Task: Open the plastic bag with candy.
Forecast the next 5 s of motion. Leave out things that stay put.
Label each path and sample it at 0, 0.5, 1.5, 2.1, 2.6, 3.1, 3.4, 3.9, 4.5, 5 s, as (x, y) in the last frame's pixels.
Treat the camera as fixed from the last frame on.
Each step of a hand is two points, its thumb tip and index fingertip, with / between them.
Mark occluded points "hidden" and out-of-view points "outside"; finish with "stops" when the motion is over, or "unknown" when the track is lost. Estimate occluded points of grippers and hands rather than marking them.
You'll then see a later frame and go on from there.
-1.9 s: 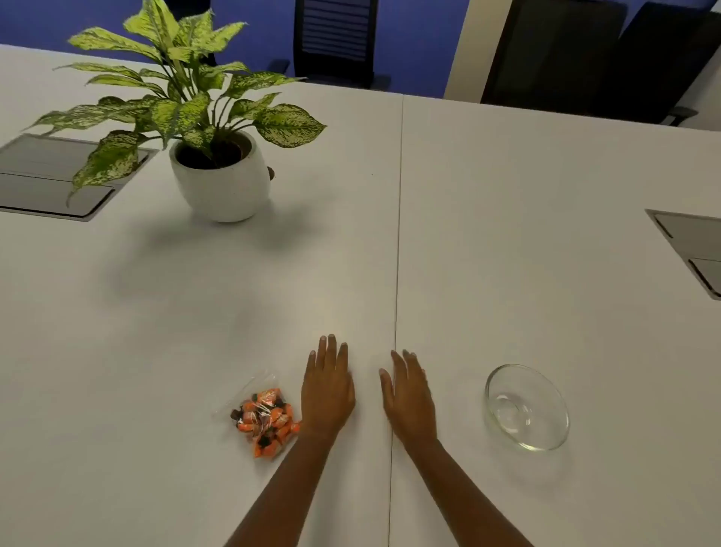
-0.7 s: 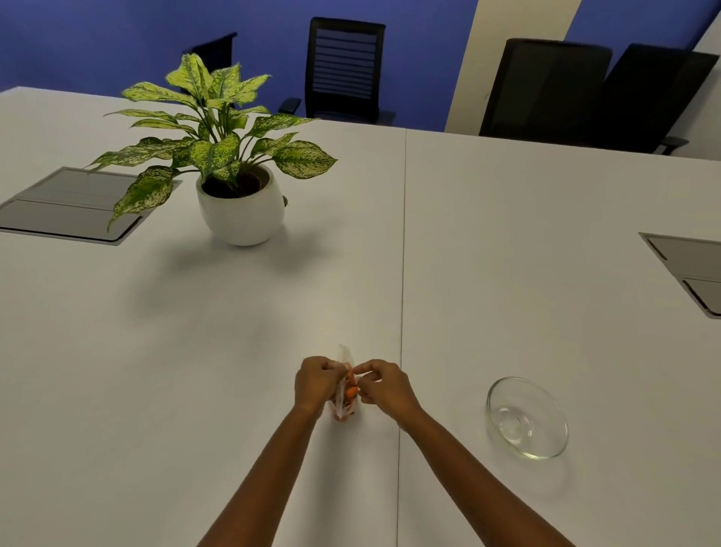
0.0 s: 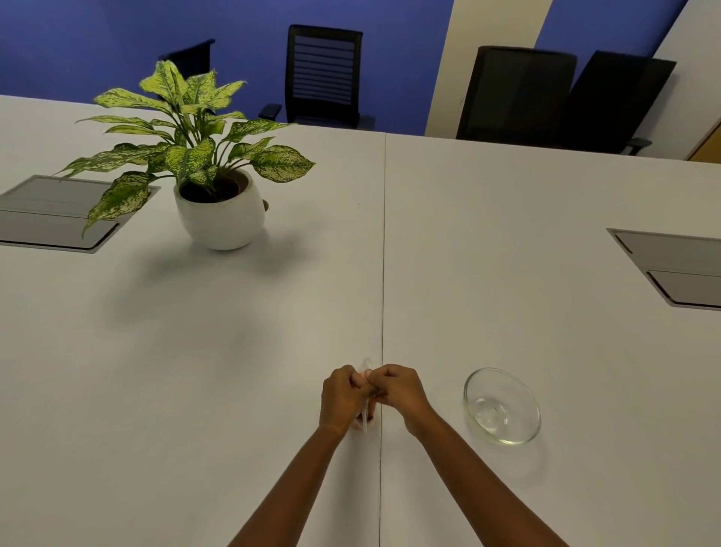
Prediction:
clear plastic bag: (366, 403) (368, 408) (381, 393) (387, 373) (387, 376) (386, 367) (388, 372) (392, 377) (437, 364) (471, 359)
orange and black wrapped candies: (367, 411) (368, 416) (381, 400) (386, 380) (386, 383) (386, 369) (387, 377) (389, 376) (436, 362) (469, 360)
left hand: (373, 377)/(363, 388) (371, 381)/(367, 390) (374, 358)/(369, 363) (378, 348)/(376, 355) (379, 352)/(377, 359) (378, 348)/(374, 351) (381, 349)/(371, 349) (370, 357)/(371, 360) (417, 335)/(422, 338) (444, 329)/(446, 333)
right hand: (368, 374)/(364, 383) (374, 377)/(367, 380) (381, 358)/(383, 362) (388, 341)/(388, 341) (392, 352)/(392, 352) (384, 355)/(399, 350) (388, 351)/(397, 348) (418, 364)/(421, 360) (449, 364)/(410, 360) (490, 354)/(471, 343)

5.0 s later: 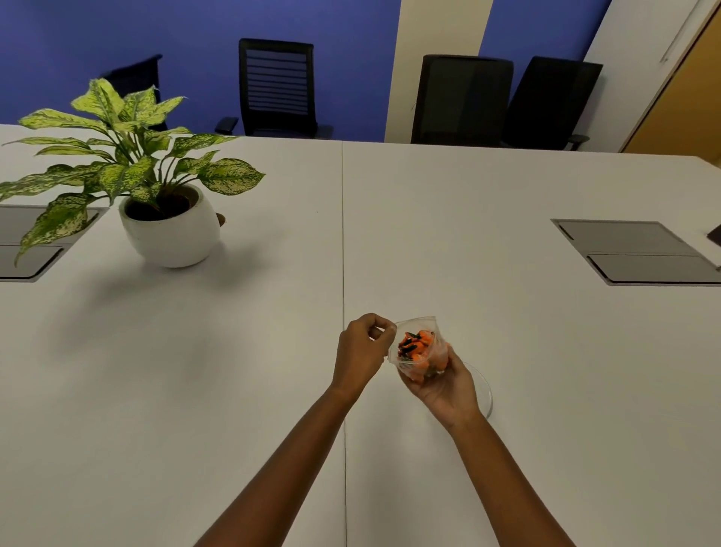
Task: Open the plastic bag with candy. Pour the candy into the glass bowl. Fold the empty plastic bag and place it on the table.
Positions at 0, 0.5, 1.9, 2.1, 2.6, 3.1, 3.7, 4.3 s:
clear plastic bag: (419, 351) (482, 374) (425, 343) (396, 349) (340, 365) (308, 341) (280, 371) (282, 383)
orange and black wrapped candies: (419, 352) (487, 375) (449, 397) stops
left hand: (390, 325)/(394, 328) (413, 355)/(413, 369) (391, 333)/(388, 331) (363, 332)/(367, 337) (315, 338)/(318, 342) (226, 353)/(249, 363) (254, 382)/(248, 378) (279, 402)/(270, 368)
right hand: (440, 345)/(422, 336) (506, 352)/(496, 352) (459, 317)/(443, 321) (421, 339)/(417, 335) (369, 369)/(367, 368) (331, 362)/(332, 357) (296, 394)/(299, 387) (281, 412)/(289, 380)

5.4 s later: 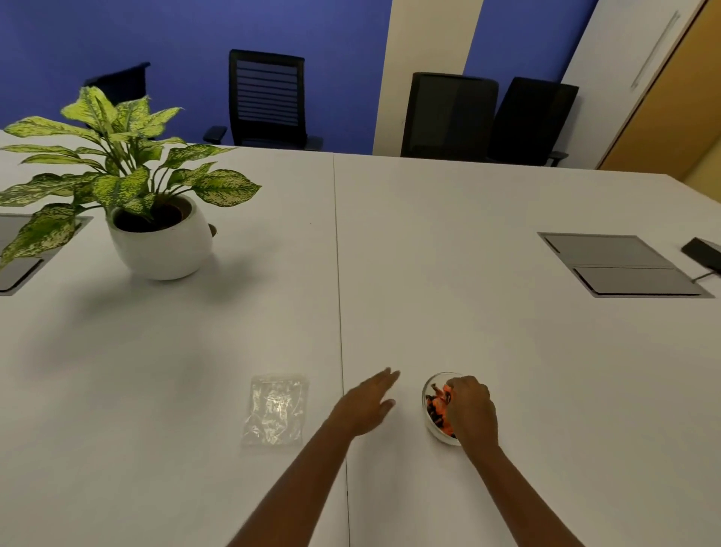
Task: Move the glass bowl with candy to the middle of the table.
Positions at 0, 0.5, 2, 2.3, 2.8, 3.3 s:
glass bowl: (451, 408) (457, 409) (382, 315) (354, 261) (338, 241) (336, 245)
orange and black wrapped candies: (442, 409) (455, 413) (382, 321) (354, 265) (339, 243) (336, 248)
left hand: (393, 398)/(396, 367) (430, 398)/(419, 376) (343, 304)/(369, 303) (319, 253)/(343, 251) (313, 237)/(329, 236) (311, 244)/(324, 241)
right hand: (459, 394)/(449, 380) (501, 403)/(488, 386) (406, 307)/(391, 301) (376, 255)/(363, 249) (357, 235)/(344, 231) (353, 238)/(341, 235)

